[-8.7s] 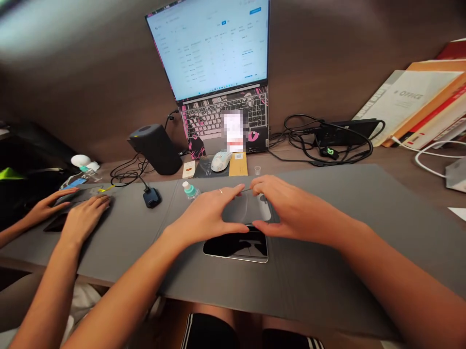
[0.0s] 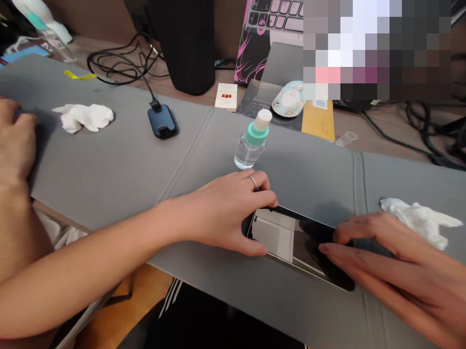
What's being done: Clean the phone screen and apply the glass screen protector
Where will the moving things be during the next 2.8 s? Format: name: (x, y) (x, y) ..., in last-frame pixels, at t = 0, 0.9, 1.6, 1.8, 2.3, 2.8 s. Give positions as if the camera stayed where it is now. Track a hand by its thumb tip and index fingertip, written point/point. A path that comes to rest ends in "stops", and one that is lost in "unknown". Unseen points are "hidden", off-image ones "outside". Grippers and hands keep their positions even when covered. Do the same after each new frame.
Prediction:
left hand: (263, 248)/(271, 211) (264, 252)/(271, 209) (268, 250)/(275, 210) (268, 248)/(278, 209) (266, 248)/(294, 208) (270, 253)/(293, 204)

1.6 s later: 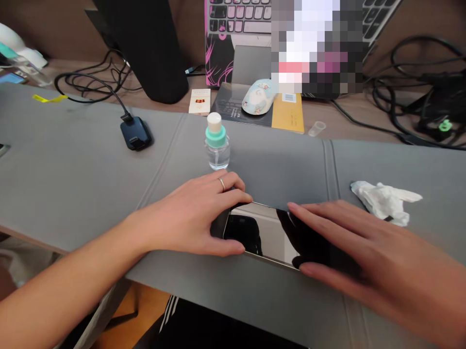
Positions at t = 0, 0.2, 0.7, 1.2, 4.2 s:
clear glass screen protector: (275, 237) (277, 238) (278, 239) (278, 235) (277, 255)
left hand: (244, 246)/(251, 205) (244, 244)/(253, 204) (243, 244)/(265, 201) (247, 249)/(265, 198) (237, 267)/(247, 205)
right hand: (308, 254)/(287, 208) (309, 252)/(289, 203) (302, 253)/(286, 205) (309, 254)/(291, 202) (296, 281)/(293, 228)

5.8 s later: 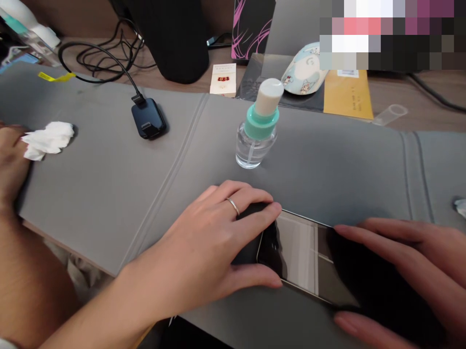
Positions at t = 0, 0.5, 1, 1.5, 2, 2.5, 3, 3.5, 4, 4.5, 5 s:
clear glass screen protector: (331, 264) (331, 265) (327, 269) (324, 270) (329, 272) (324, 264) (319, 259) stops
left hand: (283, 274)/(280, 208) (280, 268)/(280, 209) (267, 264)/(286, 216) (263, 264)/(287, 218) (272, 267)/(288, 215) (279, 269)/(282, 210) (280, 269)/(282, 210) (280, 266)/(282, 212) stops

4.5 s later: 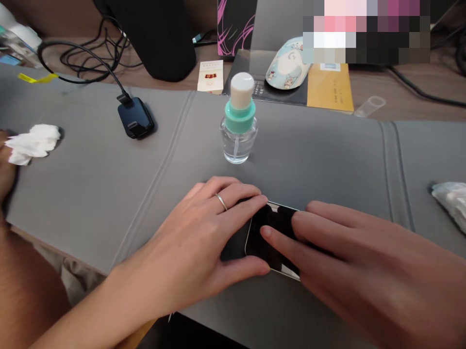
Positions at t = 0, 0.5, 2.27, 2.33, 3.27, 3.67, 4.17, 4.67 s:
clear glass screen protector: (304, 244) (305, 244) (304, 254) (302, 254) (305, 253) (314, 256) (309, 250) (309, 250)
crumpled white wipe: (451, 200) (451, 200) (451, 200) (451, 200) (451, 200) (451, 200) (451, 200) (344, 230)
left hand: (265, 253)/(268, 201) (266, 252)/(268, 201) (248, 252)/(269, 205) (247, 252)/(269, 204) (250, 250)/(268, 203) (257, 254)/(268, 204) (264, 259)/(265, 205) (269, 263)/(267, 205)
right hand: (293, 253)/(267, 243) (320, 263)/(270, 238) unknown

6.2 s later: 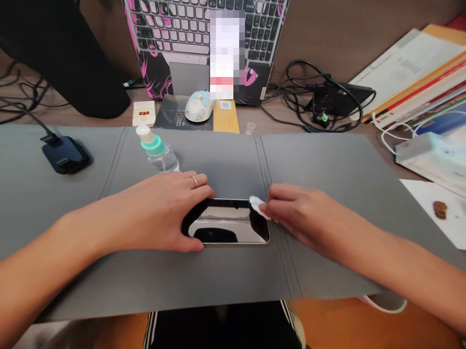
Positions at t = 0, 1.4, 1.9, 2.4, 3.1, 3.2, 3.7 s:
crumpled white wipe: (258, 206) (233, 203) (237, 197) (237, 215) (255, 218) (239, 209) (238, 212)
left hand: (199, 237)/(204, 205) (207, 258)/(214, 203) (208, 251)/(214, 202) (205, 255)/(215, 202) (204, 255)/(204, 198) (204, 255)/(204, 197) (200, 251)/(186, 207)
right hand: (276, 213)/(270, 225) (246, 211)/(245, 221) (253, 209)/(252, 222) (247, 216)/(250, 231) (255, 218)/(261, 237) (243, 213)/(249, 230) (243, 213)/(254, 226)

